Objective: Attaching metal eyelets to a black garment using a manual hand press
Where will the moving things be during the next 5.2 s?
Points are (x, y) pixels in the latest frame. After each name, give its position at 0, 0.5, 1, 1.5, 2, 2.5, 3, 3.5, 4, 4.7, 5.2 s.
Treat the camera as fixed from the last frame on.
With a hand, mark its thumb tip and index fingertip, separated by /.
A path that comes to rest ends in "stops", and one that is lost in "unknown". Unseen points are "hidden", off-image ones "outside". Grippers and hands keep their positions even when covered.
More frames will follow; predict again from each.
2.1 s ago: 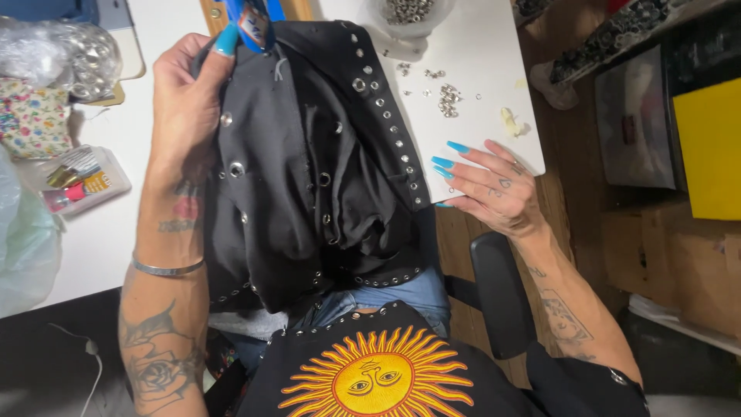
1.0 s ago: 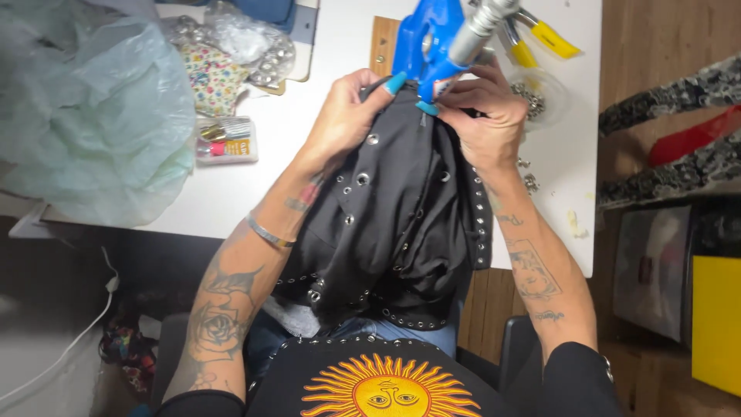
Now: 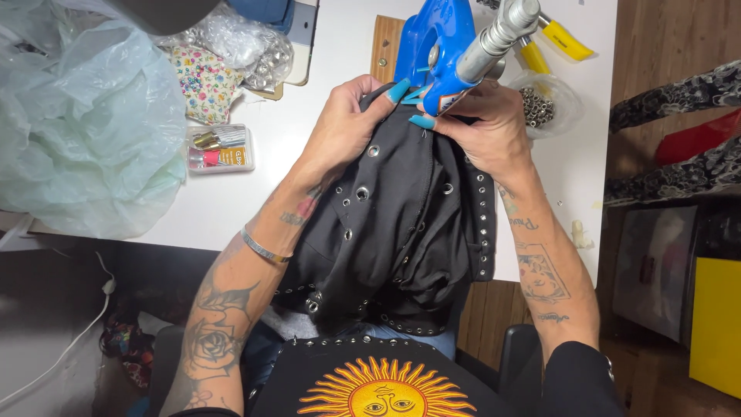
right hand: (422, 116)/(426, 103) (420, 111)/(423, 105) (418, 118)/(424, 101) (417, 122)/(424, 100) (423, 114)/(433, 101) (431, 112)/(433, 100) (413, 117)/(421, 100) (417, 118)/(427, 100) (418, 119)/(426, 99) (487, 86)/(485, 67) unknown

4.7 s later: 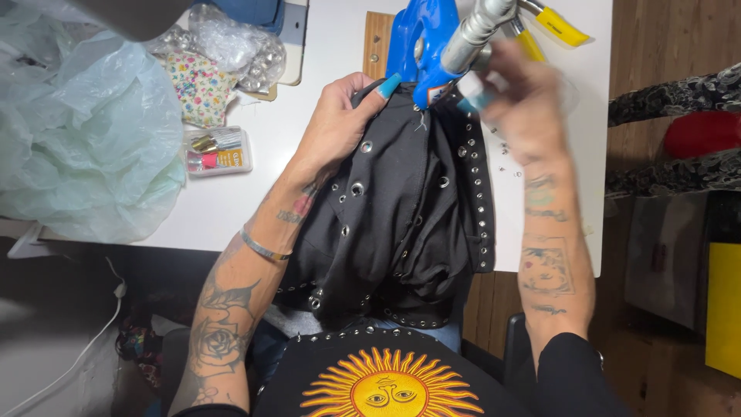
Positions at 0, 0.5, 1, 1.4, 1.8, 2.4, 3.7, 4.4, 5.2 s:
black garment with eyelets: (391, 208) (391, 207) (384, 209) (384, 210) (384, 211) (390, 211) (402, 203) (405, 282) (388, 271)
metal lever of the blue hand press: hidden hidden (572, 35) (501, 147) (529, 74) outside stops
left hand: (390, 85)/(373, 106) (382, 85)/(378, 97) (380, 83)/(374, 97) (384, 82)/(376, 98) (384, 80)/(375, 98) (385, 78)/(379, 94) (409, 70)/(413, 78) (388, 238)/(377, 235) (374, 239)/(366, 240)

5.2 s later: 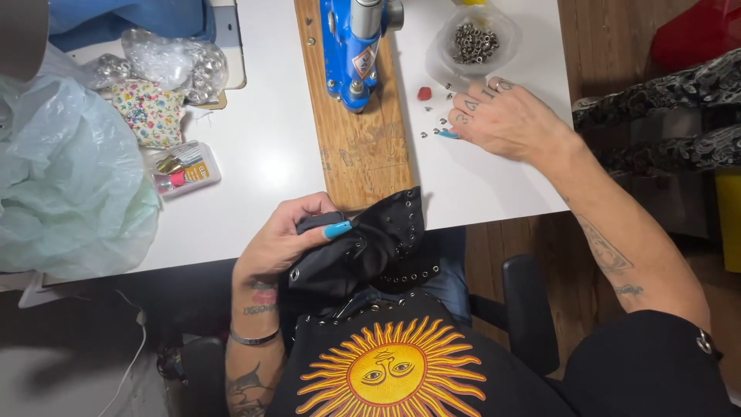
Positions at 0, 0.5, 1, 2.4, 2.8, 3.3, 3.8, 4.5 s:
black garment with eyelets: (359, 255) (354, 256) (347, 258) (361, 194) (360, 179) (352, 176) stops
small silver eyelet: (442, 122) (378, 88) hidden hidden hidden hidden hidden hidden
left hand: (339, 228)/(333, 231) (337, 227)/(330, 232) (336, 230)/(327, 236) (331, 80)/(332, 90) (316, 46)/(308, 66) (314, 54)/(307, 77) (317, 52)/(310, 76) (311, 52)/(308, 71)
right hand: (451, 133)/(469, 115) (382, 89)/(393, 89) (345, 87)/(356, 78) (390, 65)/(388, 88) (377, 25)/(382, 38) (376, 47)/(374, 40) (372, 56)/(357, 54) (385, 47)/(389, 44)

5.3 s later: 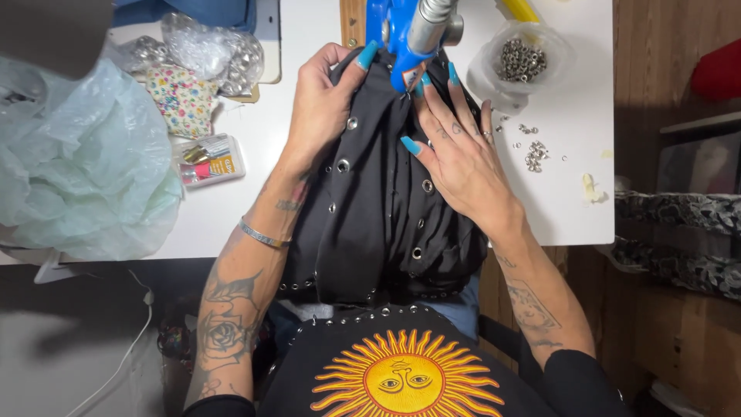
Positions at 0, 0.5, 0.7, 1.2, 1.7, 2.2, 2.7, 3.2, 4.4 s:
black garment with eyelets: (384, 185) (390, 185) (401, 179) (405, 176) (405, 180) (403, 178) (412, 175) (395, 189) (380, 200)
small silver eyelet washer: hidden hidden hidden hidden (516, 155) (511, 214) (515, 243) hidden hidden
left hand: (368, 52)/(359, 72) (368, 59)/(357, 74) (368, 57)/(360, 70) (369, 57)/(363, 71) (371, 55)/(359, 73) (371, 54)/(360, 71) (383, 53)/(371, 70) (373, 60)/(360, 78) (364, 60)/(348, 88)
right hand: (412, 145)/(417, 99) (418, 148)/(425, 98) (526, 159)/(540, 127) (506, 192)/(515, 148) (511, 193)/(521, 147) (503, 244)/(519, 209) (524, 239)/(518, 241) (482, 149)/(487, 149) (394, 100)/(395, 81)

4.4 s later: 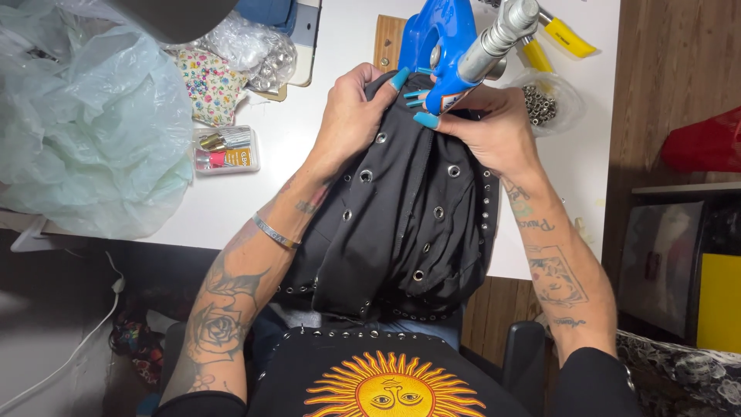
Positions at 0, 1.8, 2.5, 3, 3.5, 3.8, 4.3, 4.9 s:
black garment with eyelets: (394, 208) (396, 214) (393, 210) (403, 206) (404, 212) (402, 200) (416, 207) (421, 210)
metal lever of the blue hand press: hidden hidden hidden (576, 128) (600, 55) (566, 45) (527, 33) (495, 24)
left hand: (399, 74)/(379, 98) (399, 78)/(381, 97) (395, 87)/(389, 97) (406, 71)/(387, 92) (405, 77)/(387, 94) (406, 68)/(389, 90) (415, 69)/(402, 84) (425, 68)/(423, 82)
right hand: (423, 116)/(428, 98) (530, 65)/(538, 10) unknown

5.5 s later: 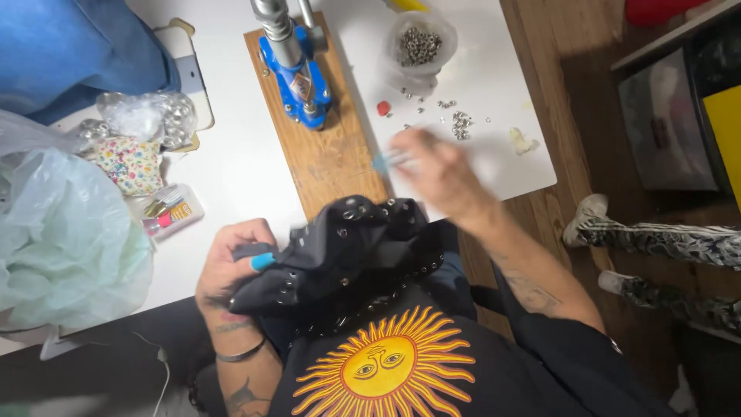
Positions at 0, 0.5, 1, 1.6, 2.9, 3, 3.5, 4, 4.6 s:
black garment with eyelets: (342, 261) (338, 262) (335, 261) (345, 258) (342, 262) (342, 262) (334, 263) (323, 268) (323, 268)
small silver eyelet: hidden hidden hidden hidden hidden hidden (363, 139) (307, 104) (283, 104)
left hand: (272, 255)/(270, 250) (291, 229)/(290, 235) (288, 231)/(283, 240) (293, 230)/(288, 239) (292, 230)/(292, 234) (290, 230)/(291, 236) (288, 231)/(288, 236) (282, 233)/(280, 241) (282, 233)/(283, 241)
right hand: (388, 165)/(388, 153) (379, 140)/(404, 132) (412, 90)/(428, 81) (530, 118)/(553, 121) (413, 162)/(416, 157) (389, 160)/(391, 156) (357, 148)/(361, 133) (315, 108)/(313, 98) (287, 108)/(287, 97)

